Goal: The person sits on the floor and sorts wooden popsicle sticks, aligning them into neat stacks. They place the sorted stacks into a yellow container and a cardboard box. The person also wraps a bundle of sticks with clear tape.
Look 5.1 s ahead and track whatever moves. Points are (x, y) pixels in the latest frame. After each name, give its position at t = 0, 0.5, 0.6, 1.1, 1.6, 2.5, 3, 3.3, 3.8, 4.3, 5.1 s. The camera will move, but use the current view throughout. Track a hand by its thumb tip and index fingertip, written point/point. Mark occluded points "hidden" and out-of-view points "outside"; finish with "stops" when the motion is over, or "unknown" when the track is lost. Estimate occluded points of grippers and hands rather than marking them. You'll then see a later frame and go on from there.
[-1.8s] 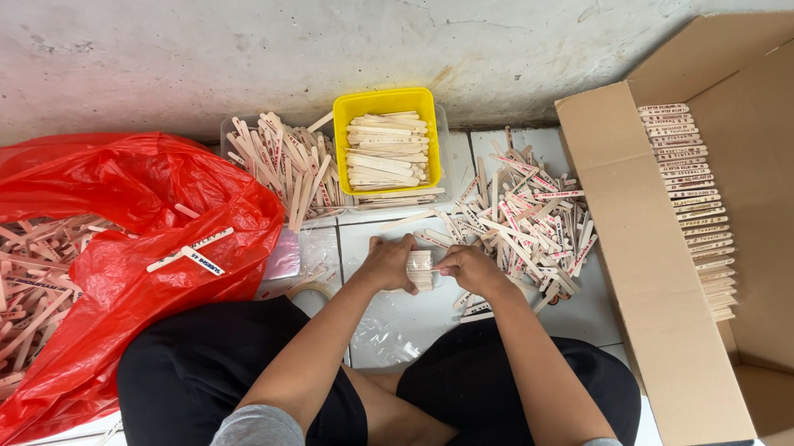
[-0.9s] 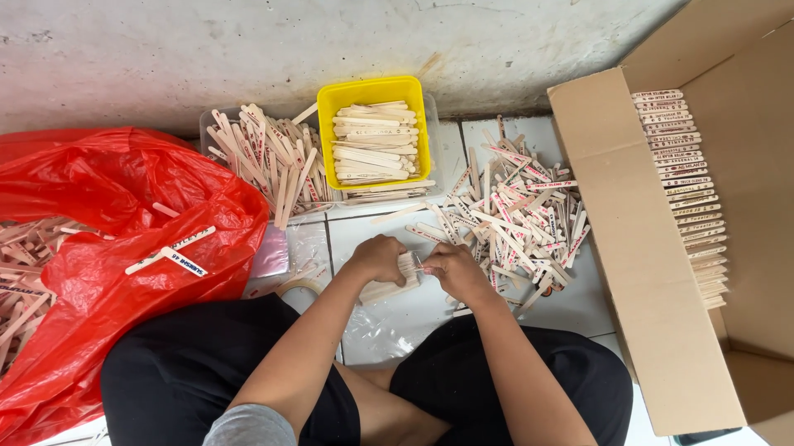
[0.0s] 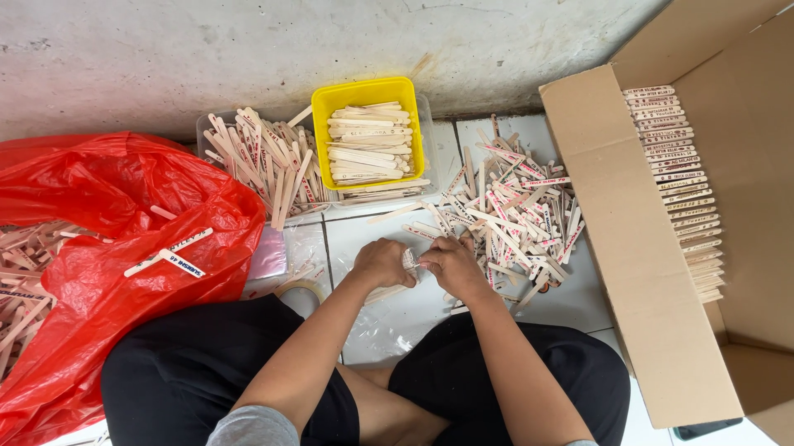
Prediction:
right hand: (420, 264)/(422, 265) (421, 269)/(419, 268) (421, 270)/(418, 268) (419, 272)/(420, 273) (418, 272)/(413, 270) (417, 270)/(413, 268) (412, 268)/(413, 268) (449, 239)/(442, 235) (427, 234)/(430, 235) (431, 236)/(434, 239) (434, 229)/(434, 228)

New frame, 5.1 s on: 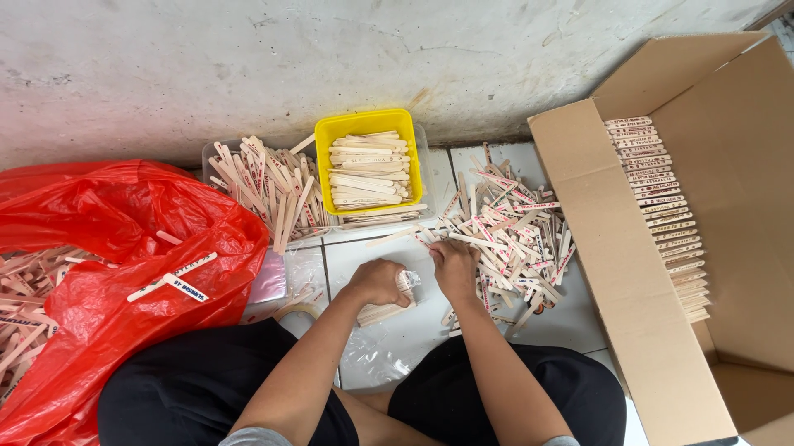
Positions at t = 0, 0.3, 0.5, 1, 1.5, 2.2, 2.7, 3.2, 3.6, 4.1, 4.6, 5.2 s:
printed wooden popsicle stick: (427, 244) (422, 247) (418, 246) (435, 254) (432, 273) (419, 285) (419, 287) (420, 287) (419, 288) (419, 282) (418, 289) (415, 290)
right hand: (433, 251)/(432, 250) (431, 253)/(433, 251) (428, 255)/(429, 252) (429, 245)/(430, 247) (442, 274)/(432, 271) (424, 288)/(419, 283) (427, 287)/(420, 283) (426, 291)/(419, 287) stops

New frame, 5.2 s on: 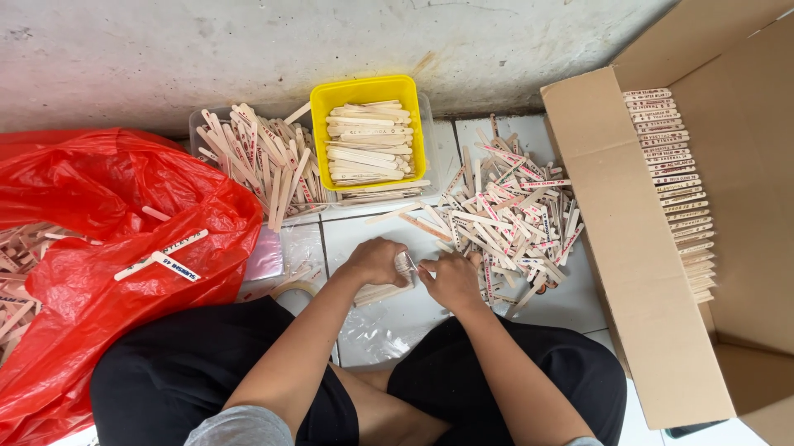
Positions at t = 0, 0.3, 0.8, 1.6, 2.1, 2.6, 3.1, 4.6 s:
bundle of popsicle sticks in clear plastic: (388, 280) (390, 280) (393, 288) (388, 289) (385, 290) (383, 292) (392, 268) (388, 241)
left hand: (405, 284)/(402, 264) (402, 280)/(405, 252) (406, 289)/(412, 256) (404, 293)/(408, 257) (403, 292)/(408, 255) (400, 299)/(407, 258) (398, 283)/(416, 239) (381, 297)/(356, 241)
right hand: (422, 271)/(420, 266) (422, 267)/(418, 264) (420, 271)/(417, 268) (419, 274)/(414, 268) (412, 272)/(409, 270) (416, 273)/(418, 277) (420, 274)/(415, 272) (430, 261)/(423, 250)

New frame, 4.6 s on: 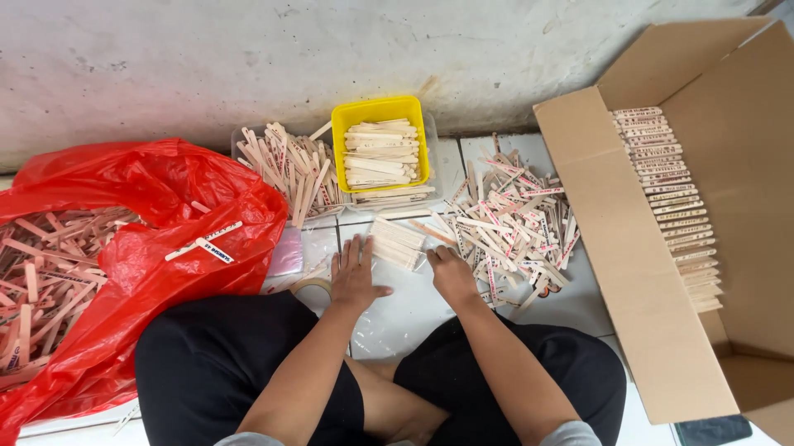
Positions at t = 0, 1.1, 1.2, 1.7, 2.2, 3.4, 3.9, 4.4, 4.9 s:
left hand: (390, 292)/(368, 240) (400, 274)/(408, 248) (400, 272)/(407, 247) (401, 273)/(416, 252) (402, 273)/(414, 256) (388, 267)/(387, 238) (414, 249)/(393, 240) (410, 246)/(398, 233) (400, 233)/(397, 232)
right hand: (437, 263)/(431, 253) (425, 262)/(424, 263) (423, 258)/(425, 264) (420, 258)/(426, 264) (421, 257)/(419, 260) (404, 258)/(414, 232) (417, 254)/(423, 237) (395, 261)/(406, 239) (404, 258)/(408, 258)

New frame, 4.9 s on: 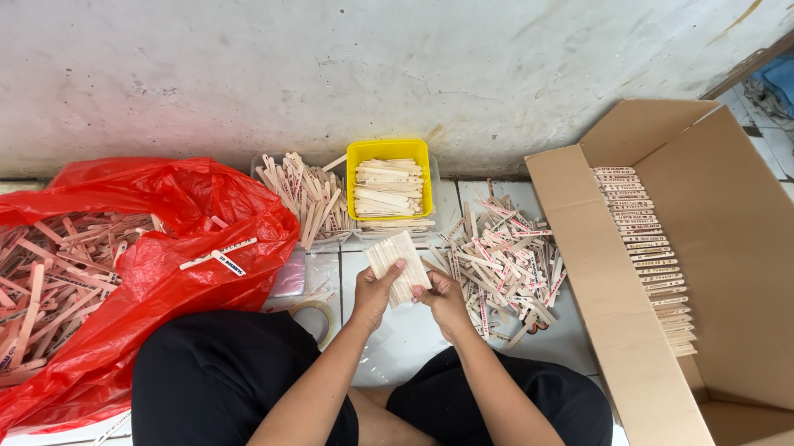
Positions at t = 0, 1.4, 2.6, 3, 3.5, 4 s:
left hand: (405, 261)/(402, 260) (412, 270)/(390, 253) (399, 256)/(406, 264) (404, 262)/(408, 266) (414, 268)/(407, 265) (417, 286)/(415, 271)
right hand: (408, 284)/(411, 285) (403, 294)/(411, 257) (416, 280)/(415, 272) (414, 283)/(413, 274) stops

